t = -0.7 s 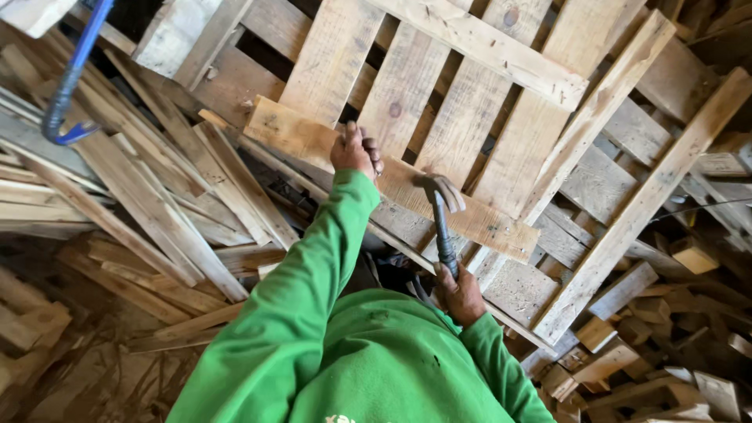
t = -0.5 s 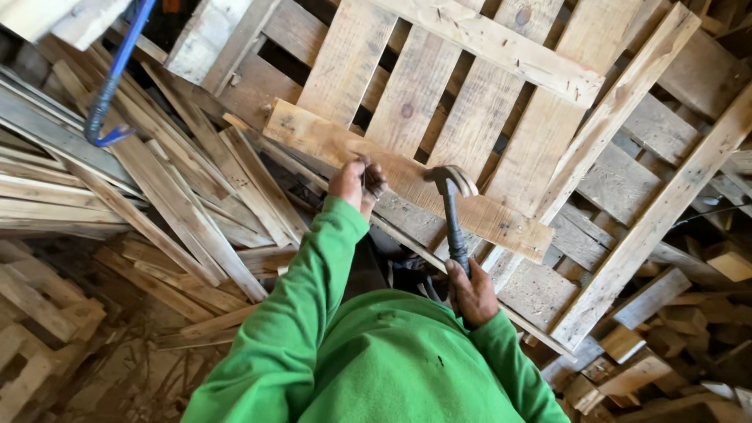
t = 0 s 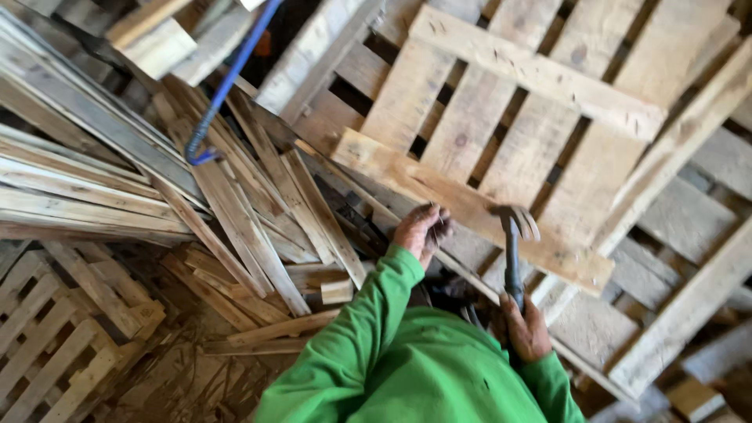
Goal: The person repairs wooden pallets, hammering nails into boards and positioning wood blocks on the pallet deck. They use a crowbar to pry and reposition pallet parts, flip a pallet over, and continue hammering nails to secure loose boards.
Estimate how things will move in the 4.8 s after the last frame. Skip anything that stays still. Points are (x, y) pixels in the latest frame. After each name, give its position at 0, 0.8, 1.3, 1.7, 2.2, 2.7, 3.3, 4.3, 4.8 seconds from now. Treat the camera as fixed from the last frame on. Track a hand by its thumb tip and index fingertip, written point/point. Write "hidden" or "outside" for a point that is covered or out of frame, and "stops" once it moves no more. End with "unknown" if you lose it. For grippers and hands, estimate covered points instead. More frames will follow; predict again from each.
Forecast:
claw hammer: (513, 258) (489, 279) (483, 284) (477, 276) (473, 273) (613, 384) (600, 379) (714, 331) (726, 317)
bunch of nails: (438, 219) (430, 200) (435, 201) (438, 200) (430, 148) (433, 148) (430, 145) (430, 137) (425, 136)
left hand: (435, 207)/(436, 204) (446, 205)/(444, 207) (455, 220)/(460, 213) (455, 223)/(461, 214) (438, 147)/(438, 138) (443, 143)/(438, 138) (439, 136)/(436, 134) (440, 134)/(436, 121) (435, 135)/(435, 126)
right hand: (504, 294)/(499, 300) (468, 314)/(462, 321) (459, 323)/(451, 331) (458, 322)/(457, 325) (460, 316)/(466, 315) (521, 332)/(521, 315) (522, 331)/(518, 318) outside/(733, 358) (659, 324)/(645, 307)

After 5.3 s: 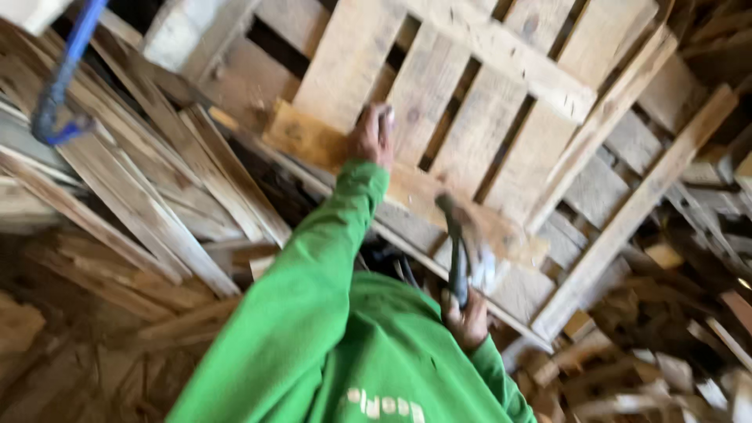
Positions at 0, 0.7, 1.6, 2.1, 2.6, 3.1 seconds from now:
claw hammer: (458, 254) (508, 266) (456, 239) (453, 232) (457, 238) (463, 229)
bunch of nails: (384, 115) (370, 113) (387, 173) (381, 172) (390, 168) (385, 166)
left hand: (389, 112)/(390, 101) (380, 94)/(373, 101) (393, 173)/(399, 173) (396, 174)/(398, 162) (408, 170)/(403, 162) (413, 171)/(413, 160)
right hand: (437, 280)/(439, 282) (484, 271)/(481, 269) (455, 293)/(450, 292) (457, 278)/(450, 287) (460, 288)/(453, 298) (463, 281)/(457, 278)

